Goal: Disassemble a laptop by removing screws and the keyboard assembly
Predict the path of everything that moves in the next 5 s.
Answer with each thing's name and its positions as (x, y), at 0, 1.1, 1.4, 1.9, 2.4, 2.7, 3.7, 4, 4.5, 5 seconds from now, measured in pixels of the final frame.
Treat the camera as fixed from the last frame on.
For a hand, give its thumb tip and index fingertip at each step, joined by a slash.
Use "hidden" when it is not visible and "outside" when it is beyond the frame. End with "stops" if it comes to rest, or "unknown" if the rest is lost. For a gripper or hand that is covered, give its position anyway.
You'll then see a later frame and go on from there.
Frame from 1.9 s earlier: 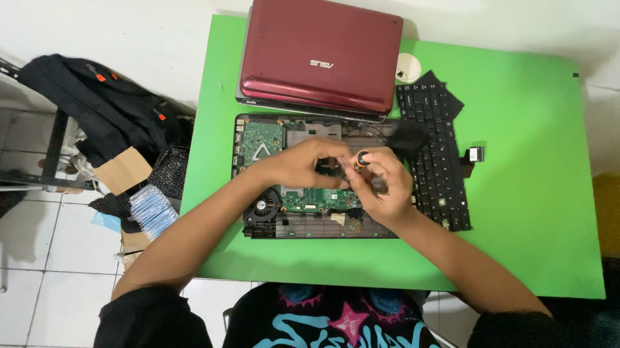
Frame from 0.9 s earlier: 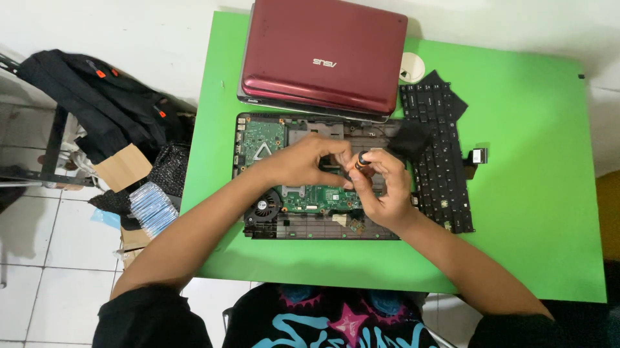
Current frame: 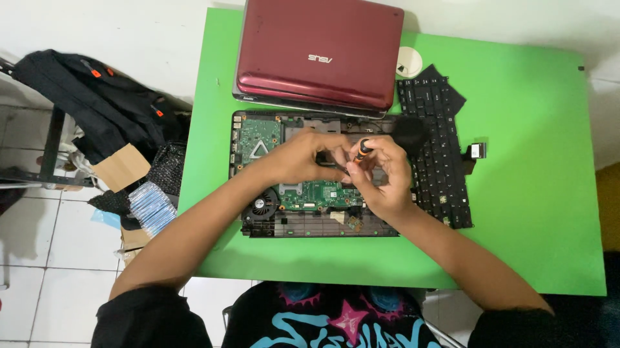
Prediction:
left hand: (347, 182)/(352, 164) (345, 180)/(345, 168) (346, 182)/(345, 168) (345, 179)/(344, 166) (350, 182)/(344, 166) (352, 178)/(358, 176) (358, 182)/(365, 173) (358, 180)/(350, 164) (355, 182)/(352, 169) (350, 179)/(356, 170)

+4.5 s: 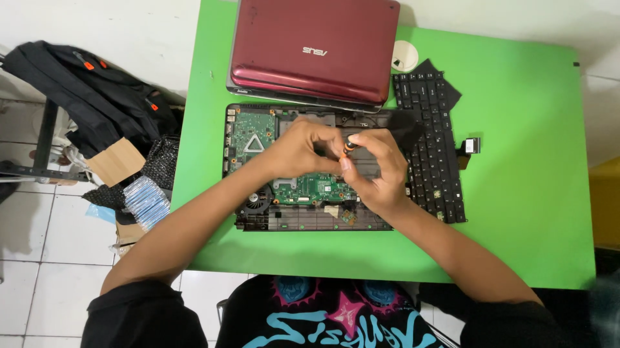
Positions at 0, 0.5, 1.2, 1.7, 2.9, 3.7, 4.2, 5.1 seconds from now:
left hand: (350, 176)/(346, 162) (345, 173)/(350, 164) (348, 174)/(347, 159) (344, 174)/(344, 160) (345, 177)/(348, 164) (343, 178)/(351, 167) (342, 177)/(347, 167) (337, 175)/(342, 162)
right hand: (344, 157)/(352, 137) (346, 158)/(351, 134) (348, 153)/(352, 131) (346, 152)/(352, 134) (346, 159)/(359, 137) (349, 153)/(352, 134) (349, 156)/(361, 122) (343, 160)/(353, 133)

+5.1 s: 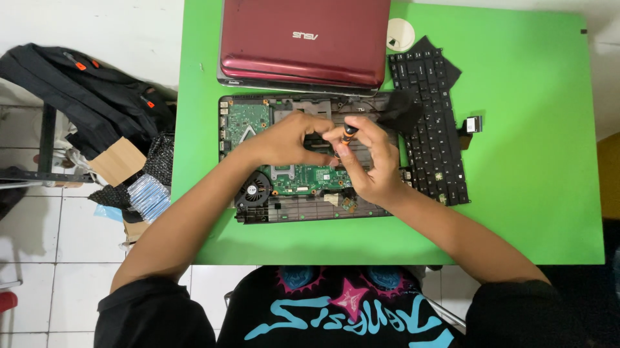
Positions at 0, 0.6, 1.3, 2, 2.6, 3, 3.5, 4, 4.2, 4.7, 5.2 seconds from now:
orange and black screwdriver: (345, 140) (350, 135) (346, 138) (367, 128) (367, 127) (362, 127) (370, 116) stops
left hand: (335, 162)/(340, 149) (336, 162)/(346, 146) (335, 162)/(344, 155) (335, 162)/(342, 151) (312, 128)/(313, 119) (276, 115)/(279, 114) (335, 128)/(343, 117) (336, 134)/(349, 113) (336, 141)/(348, 112) (336, 140)/(343, 128) (336, 139)/(340, 125)
right hand: (340, 146)/(348, 119) (347, 139)/(357, 112) (355, 139)/(360, 105) (378, 127)/(405, 99) (380, 119)/(403, 91) (373, 119)/(395, 91) (389, 108)/(412, 85) (386, 110)/(407, 87) (387, 109)/(410, 85) stops

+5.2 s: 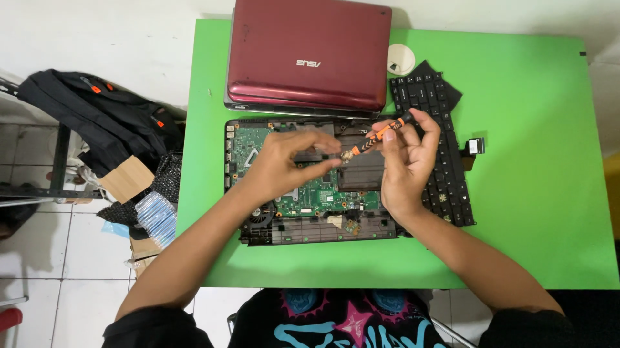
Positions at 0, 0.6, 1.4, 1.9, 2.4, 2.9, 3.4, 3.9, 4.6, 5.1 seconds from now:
orange and black screwdriver: (375, 138) (366, 150) (363, 149) (371, 146) (373, 144) (375, 144) (375, 143) (375, 143) (368, 150) (363, 151)
left hand: (339, 163)/(342, 150) (326, 181)/(329, 164) (326, 186)/(326, 148) (330, 177)/(329, 163) (323, 151)/(323, 148) (337, 159)/(345, 154) (336, 155)/(342, 146) (337, 155)/(339, 153) (323, 152)/(329, 145) (324, 160)/(327, 154)
right hand: (391, 133)/(415, 111) (374, 144)/(380, 128) (371, 145)/(369, 135) (385, 139)/(385, 131) (391, 135)/(392, 130) (389, 136)/(389, 130) (391, 136)/(391, 130) (390, 135)/(390, 129) (374, 144)/(373, 140) (368, 145)/(366, 142)

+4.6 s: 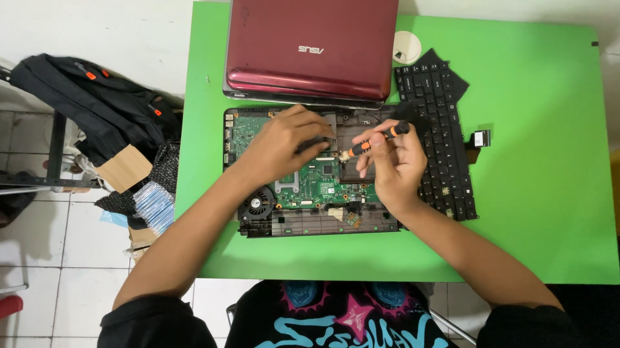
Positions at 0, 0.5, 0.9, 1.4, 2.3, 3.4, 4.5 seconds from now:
orange and black screwdriver: (372, 142) (367, 143) (365, 143) (361, 145) (345, 144) (348, 137) (349, 134)
left hand: (326, 143)/(332, 137) (327, 152)/(330, 146) (326, 154)/(329, 145) (328, 154)/(330, 148) (330, 155)/(328, 151) (341, 164)/(346, 137) (343, 159)/(349, 145)
right hand: (379, 136)/(378, 132) (373, 137)/(370, 134) (370, 137)/(366, 134) (348, 146)/(355, 142) (332, 147)/(326, 134) (345, 148)/(356, 124) (355, 139)/(355, 118)

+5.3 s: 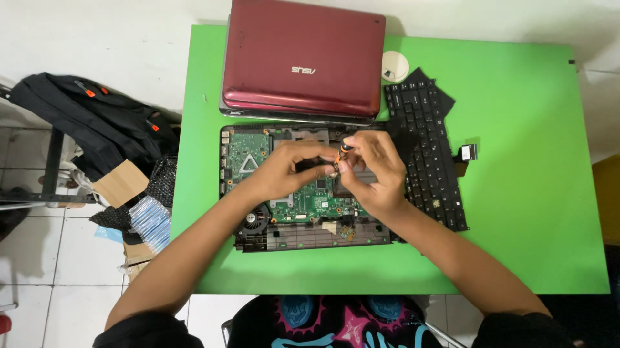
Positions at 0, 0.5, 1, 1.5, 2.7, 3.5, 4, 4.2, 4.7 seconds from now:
left hand: (335, 171)/(346, 160) (337, 165)/(348, 151) (338, 168)/(345, 156) (335, 169)/(343, 159) (335, 173)/(330, 160) (339, 177)/(337, 165) (339, 171)/(343, 164) (342, 174)/(336, 162) (339, 172)/(344, 160)

